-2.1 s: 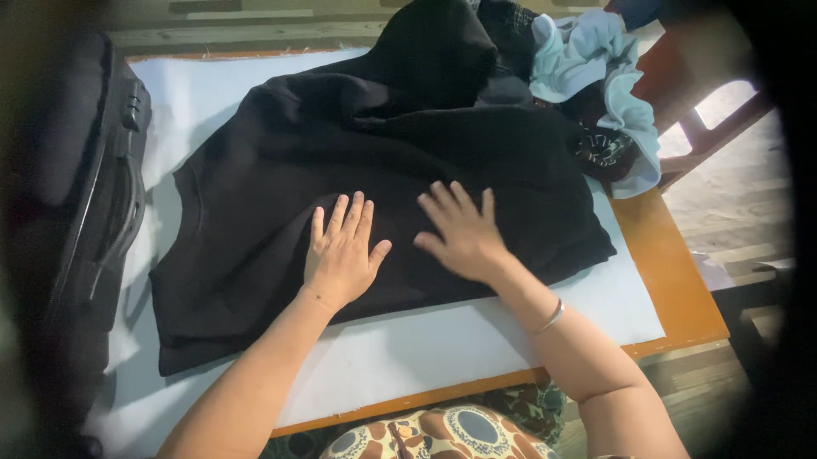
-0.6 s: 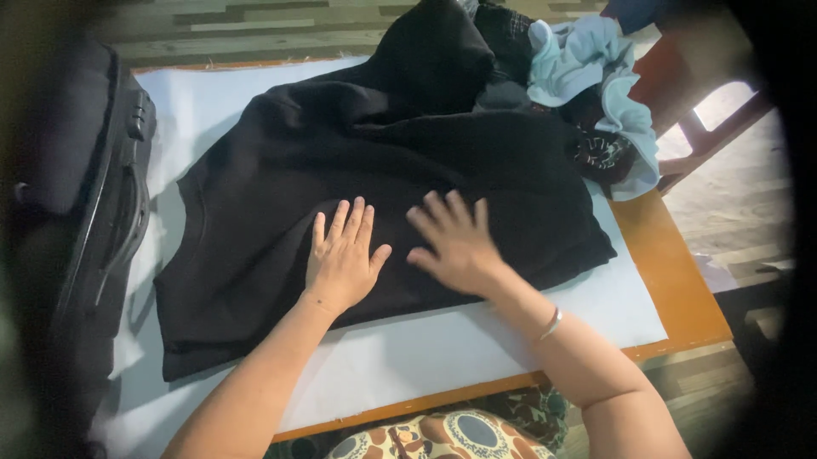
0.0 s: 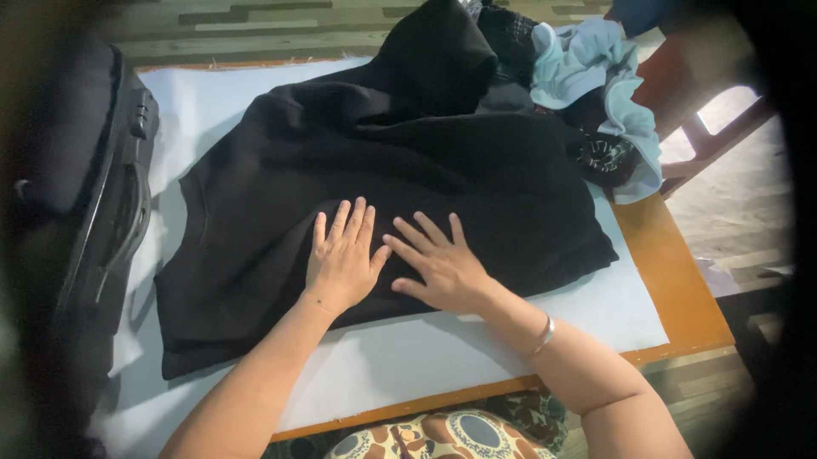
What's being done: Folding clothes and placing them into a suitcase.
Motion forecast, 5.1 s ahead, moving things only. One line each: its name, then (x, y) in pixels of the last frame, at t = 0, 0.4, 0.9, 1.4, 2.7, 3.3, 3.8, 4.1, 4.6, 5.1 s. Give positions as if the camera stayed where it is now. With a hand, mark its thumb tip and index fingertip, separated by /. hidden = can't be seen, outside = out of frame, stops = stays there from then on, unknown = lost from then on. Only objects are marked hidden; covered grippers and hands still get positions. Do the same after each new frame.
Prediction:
right hand: (398, 276)/(394, 230) (409, 259)/(410, 213) (410, 259)/(411, 213) (410, 259)/(413, 213) (420, 241)/(425, 201) (416, 247)/(423, 204) (415, 249)/(422, 205) (414, 252)/(414, 209) stops

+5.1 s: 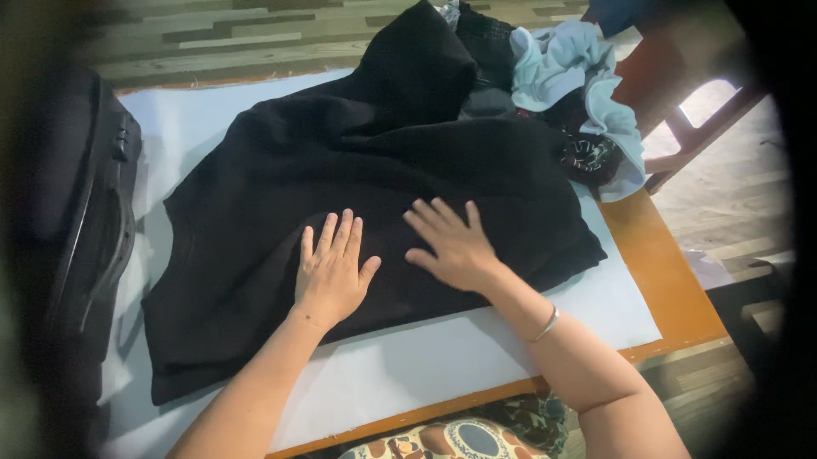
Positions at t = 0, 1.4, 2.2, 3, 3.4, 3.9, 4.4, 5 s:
right hand: (408, 260)/(408, 218) (413, 256)/(409, 219) (405, 265)/(404, 225) (420, 243)/(421, 206) (416, 252)/(414, 214) (413, 253)/(411, 214) (413, 254)/(410, 215) (415, 251)/(417, 210)

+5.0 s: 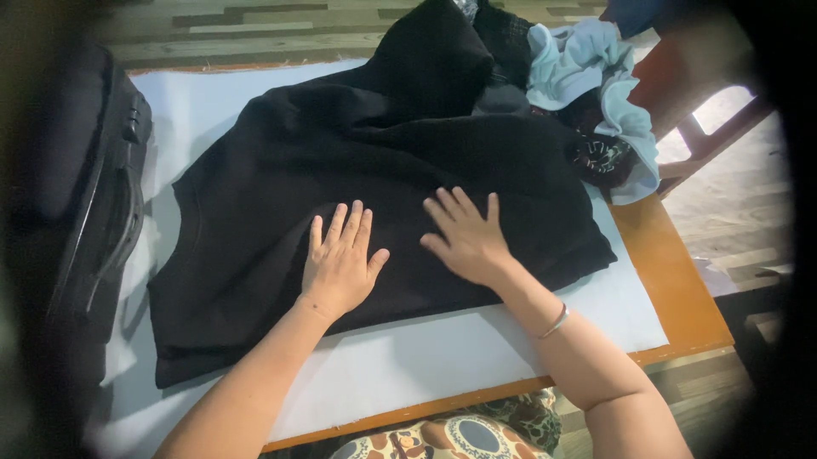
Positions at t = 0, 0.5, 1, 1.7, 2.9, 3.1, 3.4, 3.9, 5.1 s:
right hand: (420, 245)/(423, 204) (419, 250)/(422, 207) (420, 248)/(423, 207) (406, 267)/(401, 223) (420, 246)/(421, 207) (407, 266)/(400, 225) (414, 254)/(414, 213) (417, 247)/(421, 207) (407, 269)/(400, 226)

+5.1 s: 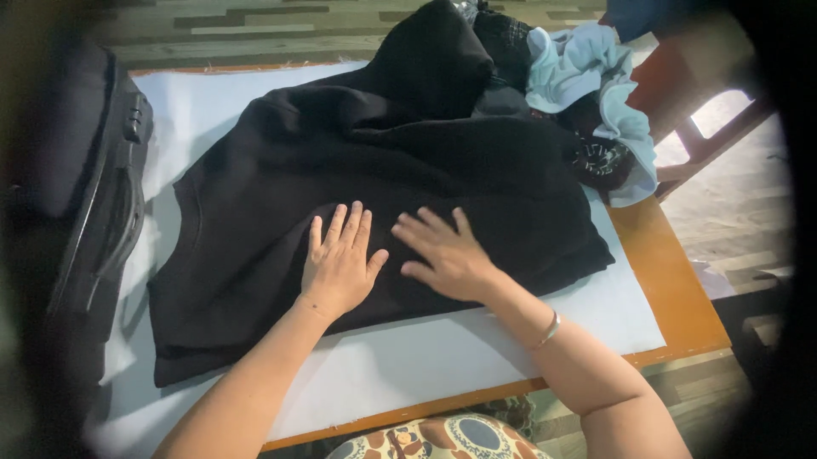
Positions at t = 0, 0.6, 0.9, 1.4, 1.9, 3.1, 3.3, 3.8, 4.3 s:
right hand: (406, 268)/(400, 225) (420, 246)/(421, 207) (400, 276)/(395, 231) (401, 278)/(395, 232) (404, 270)/(402, 226) (422, 243)/(425, 205) (399, 280)/(395, 234) (399, 279)/(395, 232) (401, 273)/(400, 227)

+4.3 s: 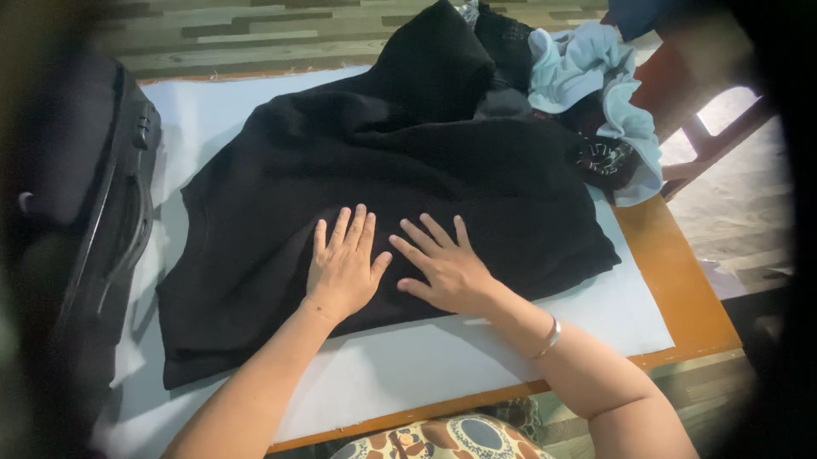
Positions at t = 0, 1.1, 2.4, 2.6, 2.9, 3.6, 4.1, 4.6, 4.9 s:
right hand: (405, 275)/(403, 229) (409, 267)/(407, 224) (410, 270)/(409, 225) (419, 255)/(419, 214) (406, 275)/(404, 230) (422, 248)/(422, 210) (423, 246)/(426, 206) (427, 241)/(431, 203) (404, 278)/(399, 234)

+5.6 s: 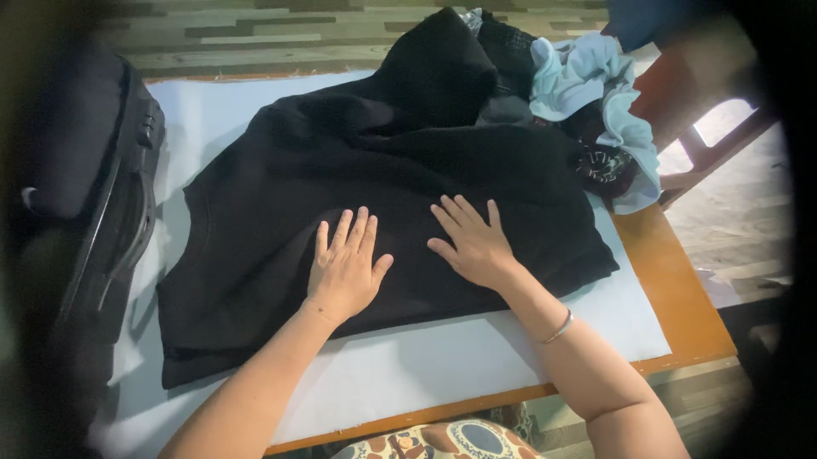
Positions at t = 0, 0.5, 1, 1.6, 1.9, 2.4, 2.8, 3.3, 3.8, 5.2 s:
right hand: (427, 248)/(432, 211) (427, 251)/(432, 210) (425, 256)/(428, 215) (413, 277)/(409, 235) (433, 247)/(435, 210) (432, 247)/(436, 210) (425, 256)/(426, 217) (426, 254)/(425, 217) (425, 257)/(424, 218) (411, 279)/(406, 235)

